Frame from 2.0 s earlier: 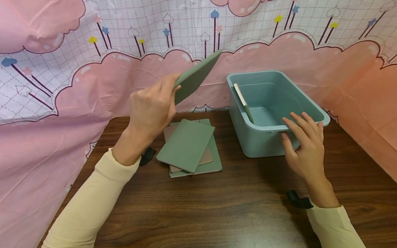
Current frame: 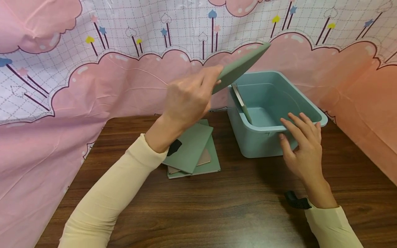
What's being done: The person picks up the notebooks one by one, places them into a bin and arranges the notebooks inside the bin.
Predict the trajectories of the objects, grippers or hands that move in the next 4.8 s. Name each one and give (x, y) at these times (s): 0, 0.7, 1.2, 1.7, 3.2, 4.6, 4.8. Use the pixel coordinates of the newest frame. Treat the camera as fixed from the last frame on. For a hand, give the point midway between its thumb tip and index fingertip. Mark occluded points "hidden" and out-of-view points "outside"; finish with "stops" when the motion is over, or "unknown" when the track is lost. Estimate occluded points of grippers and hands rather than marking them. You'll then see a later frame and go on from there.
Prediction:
large green notebook: (236, 69) (260, 67) (269, 80) (249, 96) (232, 109) stops
left hand: (222, 74) (245, 74) (261, 82) (264, 99) (261, 98) (243, 96) (238, 95)

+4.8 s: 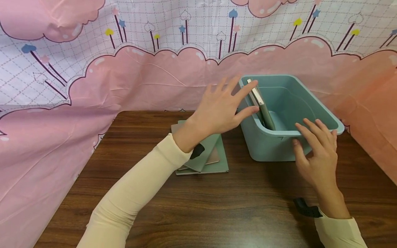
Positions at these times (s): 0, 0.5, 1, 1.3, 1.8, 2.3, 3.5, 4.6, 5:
left hand: (258, 96) (245, 96) (238, 99) (232, 102) (223, 105) (216, 108) (216, 122) (215, 137) (215, 145)

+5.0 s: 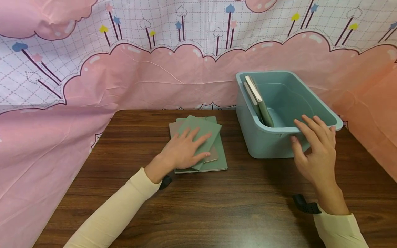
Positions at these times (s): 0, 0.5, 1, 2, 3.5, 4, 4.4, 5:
small green notebook: (195, 139) (195, 139) (195, 139) (195, 139) (195, 134) (192, 130) (191, 122) (192, 115)
left hand: (213, 143) (212, 150) (213, 155) (211, 156) (199, 146) (195, 140) (187, 133) (184, 123)

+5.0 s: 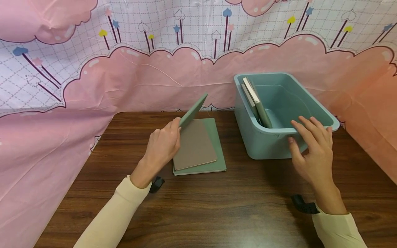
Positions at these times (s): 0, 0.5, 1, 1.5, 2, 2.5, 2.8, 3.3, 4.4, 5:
small green notebook: (189, 116) (191, 105) (195, 94) (199, 88) (205, 83) (208, 80) (209, 78) (211, 73) (216, 69) (225, 72)
left hand: (183, 124) (183, 115) (186, 106) (188, 101) (193, 96) (195, 93) (196, 90) (199, 85) (203, 83) (210, 84)

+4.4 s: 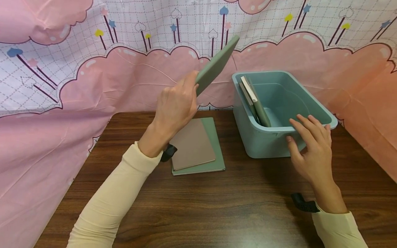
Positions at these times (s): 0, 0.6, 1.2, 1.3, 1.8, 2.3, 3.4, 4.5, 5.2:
small green notebook: (213, 68) (221, 71) (243, 73) (247, 72) (256, 74) (256, 79) (243, 87) (247, 86) (249, 87)
left hand: (200, 82) (207, 83) (222, 88) (226, 88) (233, 90) (236, 94) (237, 92) (238, 89) (240, 90)

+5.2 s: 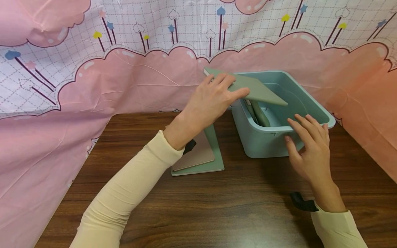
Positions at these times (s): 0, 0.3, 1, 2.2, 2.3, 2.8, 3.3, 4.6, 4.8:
small green notebook: (247, 87) (249, 88) (266, 111) stops
left hand: (237, 90) (238, 91) (255, 89) (239, 100) (235, 103) (217, 114) (208, 126) (202, 149) (203, 150)

